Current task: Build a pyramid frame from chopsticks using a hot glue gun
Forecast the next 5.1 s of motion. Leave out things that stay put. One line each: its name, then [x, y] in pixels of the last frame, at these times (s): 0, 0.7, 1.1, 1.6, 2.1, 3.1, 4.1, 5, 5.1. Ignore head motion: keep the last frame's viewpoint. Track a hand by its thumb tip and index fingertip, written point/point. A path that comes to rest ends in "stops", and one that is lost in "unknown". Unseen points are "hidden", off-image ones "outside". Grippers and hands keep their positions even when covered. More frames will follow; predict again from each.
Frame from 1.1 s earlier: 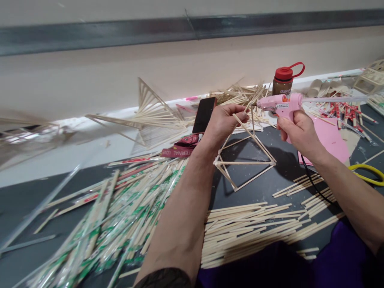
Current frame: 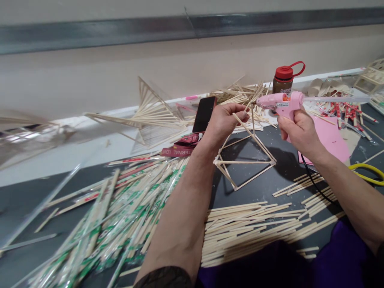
pink hot glue gun: [284, 102] [285, 103] [293, 100] [332, 107] [335, 117] [340, 135] stops
left hand: [249, 114]/[250, 114] [249, 114]/[250, 114] [249, 114]/[250, 113] [251, 113]/[249, 112] [250, 114]/[249, 112] [255, 112]/[257, 108] [255, 112]/[258, 114] stops
right hand: [276, 116]/[278, 122] [276, 115]/[280, 125] [284, 109]/[286, 111] [337, 93]/[323, 111] unknown

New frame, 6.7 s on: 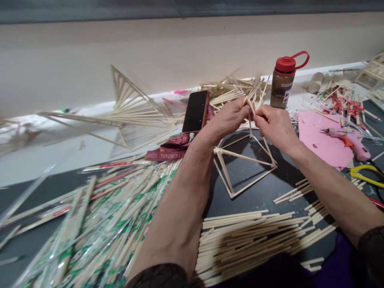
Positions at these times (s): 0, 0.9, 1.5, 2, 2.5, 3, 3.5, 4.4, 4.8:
chopstick pyramid frame: [245, 152] [244, 153] [244, 153] [245, 153] [245, 153] [245, 152] [245, 152] [261, 160] [249, 150]
left hand: [256, 108]/[253, 115] [255, 107]/[253, 115] [255, 107]/[253, 115] [254, 108]/[253, 115] [254, 108]/[253, 115] [252, 112]/[258, 110] [251, 122]/[254, 110] [230, 182]/[230, 175] [261, 179]/[257, 179]
right hand: [255, 117]/[252, 124] [255, 116]/[253, 124] [255, 116]/[252, 124] [256, 117]/[252, 124] [255, 117]/[252, 124] [254, 116]/[251, 126] [257, 115]/[257, 126] [285, 144]/[278, 148] [282, 159]/[274, 158]

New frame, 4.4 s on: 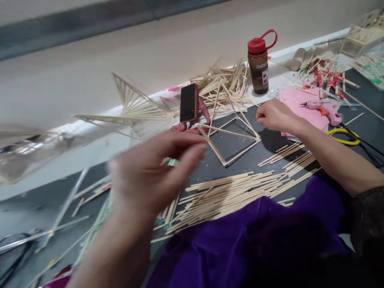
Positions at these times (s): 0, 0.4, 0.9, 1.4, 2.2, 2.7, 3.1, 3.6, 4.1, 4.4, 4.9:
chopstick pyramid frame: [227, 126] [228, 126] [225, 129] [219, 130] [213, 131] [213, 129] [212, 129] [212, 131] [215, 127] stops
left hand: [202, 142]/[203, 138] [244, 151]/[243, 153] [237, 154]/[238, 155] [230, 157]/[232, 157] [231, 152]/[230, 153] [234, 152]/[232, 153] [231, 150]/[230, 152] [241, 149]/[243, 149] [246, 145]/[244, 145] [245, 145]/[244, 144] [249, 145]/[245, 144]
right hand: [263, 121]/[258, 125] [265, 135]/[259, 136] [263, 138]/[258, 138] [259, 141]/[257, 142] [252, 143]/[254, 148] [255, 141]/[254, 147] [253, 142]/[253, 146] [253, 142]/[253, 145] stops

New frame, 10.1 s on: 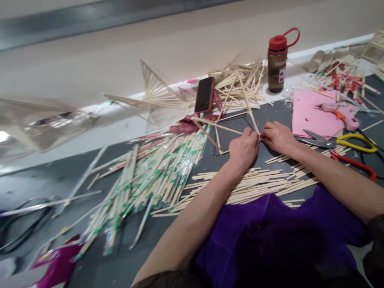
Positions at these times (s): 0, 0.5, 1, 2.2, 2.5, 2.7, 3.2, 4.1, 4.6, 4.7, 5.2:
pink hot glue gun: [340, 111] [340, 111] [340, 110] [289, 126] [287, 126] [285, 127] [283, 128] [281, 130] stops
left hand: [256, 138]/[253, 140] [256, 139]/[253, 138] [256, 139]/[253, 138] [252, 139]/[253, 138] [249, 139]/[252, 136] [249, 139]/[253, 136] [249, 140]/[251, 133] [245, 137]/[245, 138] stops
right hand: [259, 137]/[261, 138] [276, 132]/[272, 130] [342, 124]/[345, 126] [290, 137]/[292, 130] [287, 142]/[287, 133] [285, 142]/[285, 133] [283, 140]/[284, 135] stops

